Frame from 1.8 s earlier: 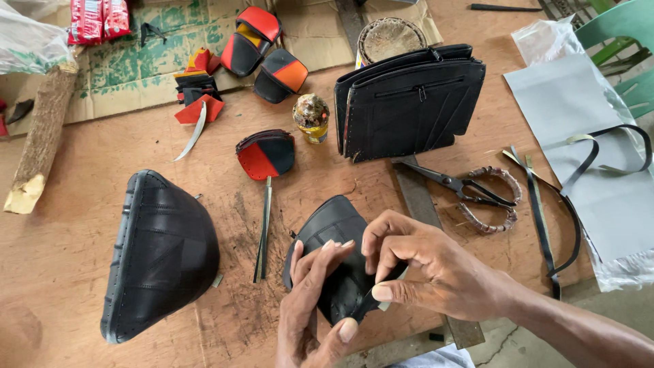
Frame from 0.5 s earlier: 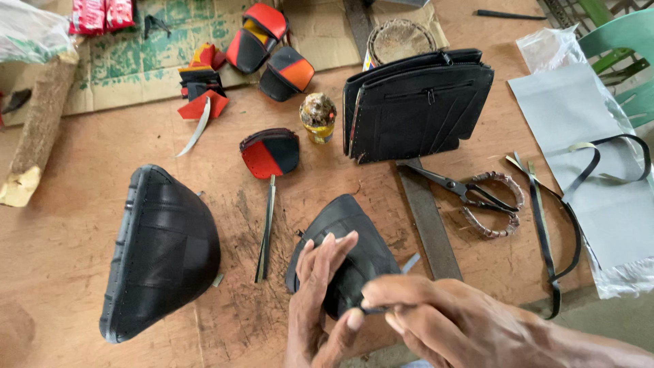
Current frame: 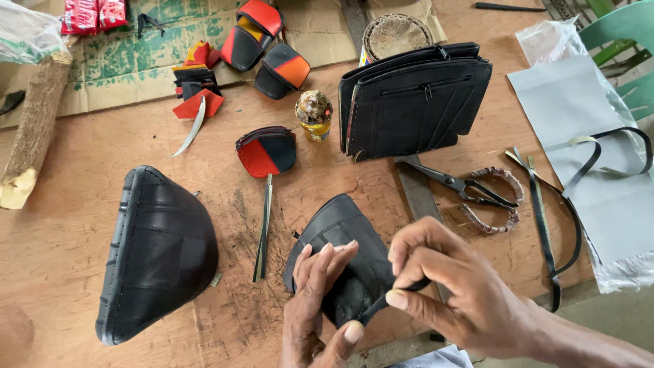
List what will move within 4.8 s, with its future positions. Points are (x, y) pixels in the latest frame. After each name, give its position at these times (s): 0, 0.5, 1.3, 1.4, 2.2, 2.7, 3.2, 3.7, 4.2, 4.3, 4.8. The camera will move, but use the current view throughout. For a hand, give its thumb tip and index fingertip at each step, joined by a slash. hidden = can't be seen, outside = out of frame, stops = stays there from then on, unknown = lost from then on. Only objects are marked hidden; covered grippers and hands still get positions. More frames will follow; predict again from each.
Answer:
black pouch with red lining: (345, 254) (349, 251) (348, 253) (346, 256) (343, 254) (350, 250) (352, 246) (350, 245) (427, 283) (421, 266) (423, 271)
shorter black strip with pale underside: (411, 287) (407, 290) (403, 276) (407, 282) (406, 306) (420, 300) (407, 262) (399, 253) (414, 317) (398, 289) (408, 292)
left hand: (360, 330)/(328, 245) (360, 323)/(330, 244) (369, 327)/(350, 263) (372, 328)/(354, 274) (379, 322)/(354, 289) (372, 319)/(354, 283) (370, 313)/(354, 281) (388, 301)/(369, 273) (384, 301)/(392, 246) (378, 265)/(384, 217) (376, 209)/(373, 185)
right hand: (391, 305)/(412, 299) (397, 326)/(409, 321) (405, 358)/(405, 338) (400, 360)/(404, 344) (409, 349)/(417, 340) (411, 311)/(426, 305) (389, 278)/(400, 278) (376, 259)/(383, 241) (415, 287)/(389, 256) (424, 297)/(397, 247) (407, 277)/(398, 236)

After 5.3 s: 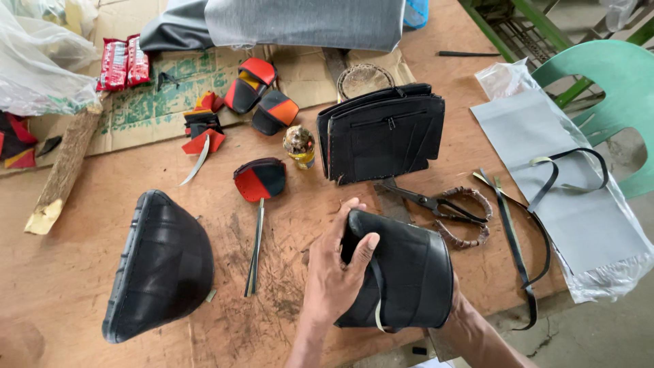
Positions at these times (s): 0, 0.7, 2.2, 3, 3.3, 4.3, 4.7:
black pouch with red lining: (396, 272) (397, 271) (412, 301) (407, 286) (354, 280) (358, 281) (362, 287)
scissors with wrapped handles: (432, 204) (432, 204) (432, 204) (432, 204) (432, 204) (474, 254) (469, 282)
shorter black strip with pale underside: (380, 296) (375, 297) hidden (380, 320) (313, 311) (342, 290) (346, 295)
left hand: (380, 233)/(356, 196) (360, 233)/(351, 198) (362, 252)/(383, 206) (351, 261)/(359, 239) (321, 245)/(322, 239) (364, 253)/(334, 218) (370, 261)/(337, 220)
right hand: (416, 251)/(389, 240) (393, 272)/(381, 241) (405, 310)/(393, 266) (393, 288)/(384, 257) (422, 310)/(410, 306) (480, 285)/(481, 267) (479, 305)/(473, 260)

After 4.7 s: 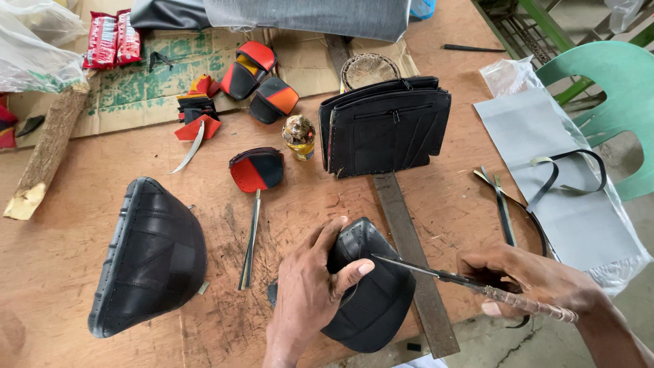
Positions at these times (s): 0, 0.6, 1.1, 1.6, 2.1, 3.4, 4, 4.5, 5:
black pouch with red lining: (365, 288) (366, 292) (368, 294) (353, 267) (357, 262) (361, 252) (365, 260) (384, 249) (384, 249)
scissors with wrapped handles: (470, 283) (466, 281) (468, 281) (440, 208) (449, 202) stops
shorter black strip with pale underside: (348, 296) (350, 301) (353, 303) (341, 301) (354, 310) (459, 237) stops
long black strip with pale underside: (562, 156) (562, 156) (562, 156) (562, 156) (562, 156) (562, 156) (562, 156) (573, 163) outside
left hand: (374, 262)/(339, 218) (376, 264)/(342, 224) (382, 269)/(347, 228) (347, 239)/(315, 228) (349, 235)/(325, 209) (379, 250)/(323, 203) (404, 254)/(390, 219) (491, 268)/(495, 236) (575, 295)/(562, 241)
right hand: (480, 307)/(472, 261) (467, 308)/(488, 287) (469, 306)/(496, 286) (451, 231)/(461, 219) (356, 284)/(376, 270) (451, 188)/(464, 164) (397, 235)/(396, 204) (550, 215)/(535, 200) outside

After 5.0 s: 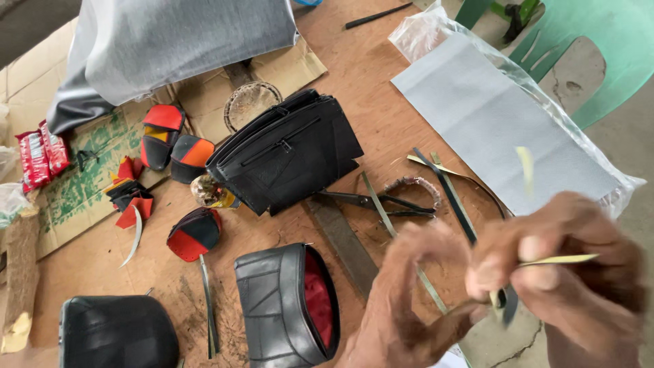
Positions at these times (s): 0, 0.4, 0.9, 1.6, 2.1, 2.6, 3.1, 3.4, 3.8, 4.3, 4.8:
black pouch with red lining: (286, 305) (270, 316) (286, 311) (245, 303) (229, 315) (215, 326) (198, 341) (196, 343) (194, 342) (207, 341) (206, 337)
long black strip with pale underside: (511, 286) (399, 321) (383, 315) (370, 340) outside outside outside outside outside (309, 301) (286, 312)
left hand: (472, 312)/(450, 249) (353, 283)/(328, 245) (245, 313)/(224, 283) (272, 337)/(251, 298) (258, 345)/(242, 300) (249, 355)/(238, 307) (244, 356)/(235, 306) (244, 357)/(234, 307) (243, 360)/(232, 310) (247, 359)/(240, 317) (240, 355)/(234, 318)
right hand: (556, 262)/(548, 249) (393, 222)/(393, 226) (338, 233)/(340, 231) (344, 265)/(343, 241) (257, 350)/(266, 330) (251, 353)/(261, 329) (245, 358)/(256, 333) (243, 361)/(251, 337) (254, 364)/(262, 337) (292, 342)/(297, 300) (279, 298)/(285, 278)

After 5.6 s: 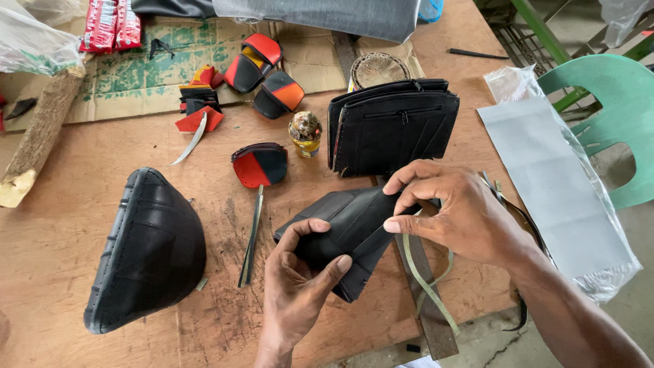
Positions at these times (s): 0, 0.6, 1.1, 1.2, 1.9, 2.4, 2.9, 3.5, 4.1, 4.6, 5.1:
black pouch with red lining: (342, 235) (340, 235) (340, 236) (341, 236) (342, 244) (341, 239) (337, 240) (337, 241) (316, 253) (342, 245) (341, 251)
long black strip with pale underside: (407, 240) (406, 239) (405, 240) (406, 240) (418, 231) (405, 225) (404, 229) (392, 228) (363, 270) (383, 300) (362, 316)
left hand: (347, 257)/(330, 228) (344, 252)/(325, 226) (346, 248)/(324, 224) (341, 257)/(292, 226) (354, 239)/(332, 198) (348, 241)/(331, 201) (350, 240)/(328, 201) (351, 257)/(326, 205) (363, 286)/(328, 248) (374, 299)/(337, 260) (369, 306)/(333, 274)
right hand: (388, 230)/(401, 220) (385, 225)/(397, 216) (380, 221)/(394, 216) (380, 224)/(393, 216) (390, 223)/(400, 213) (388, 209)/(395, 208) (389, 214)/(397, 212) (378, 208)/(383, 208) (340, 294)/(350, 289) (355, 310)/(379, 306) (345, 322)/(357, 313)

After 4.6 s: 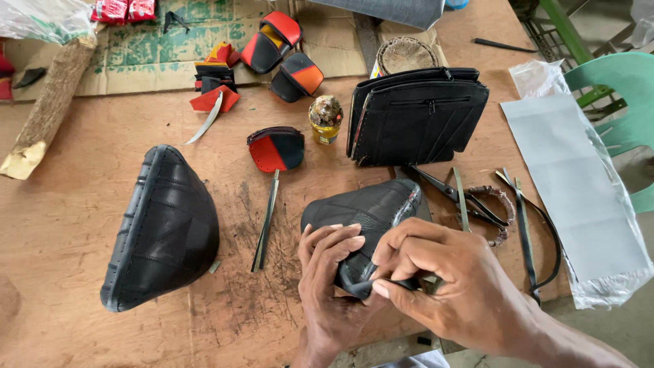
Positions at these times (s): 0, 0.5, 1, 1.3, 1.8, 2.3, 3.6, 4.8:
black pouch with red lining: (363, 227) (360, 233) (360, 223) (364, 195) (377, 211) (368, 224) (368, 235) (376, 238)
long black strip with pale underside: (409, 283) (385, 298) (373, 286) (414, 240) (407, 269) (384, 282) (401, 237) (417, 207)
left hand: (394, 282)/(357, 241) (387, 289)/(352, 255) (346, 304)/(358, 255) (364, 296)/(361, 257) (387, 292)/(375, 246) (377, 312)/(364, 254) (351, 302)/(344, 232) (369, 263)/(349, 216)
right hand: (378, 291)/(404, 289) (367, 303)/(380, 295) (358, 294)/(376, 286) (392, 247)/(412, 246) (373, 282)/(396, 271) (365, 289)/(382, 282) (376, 259)/(390, 248) (397, 222)/(410, 211)

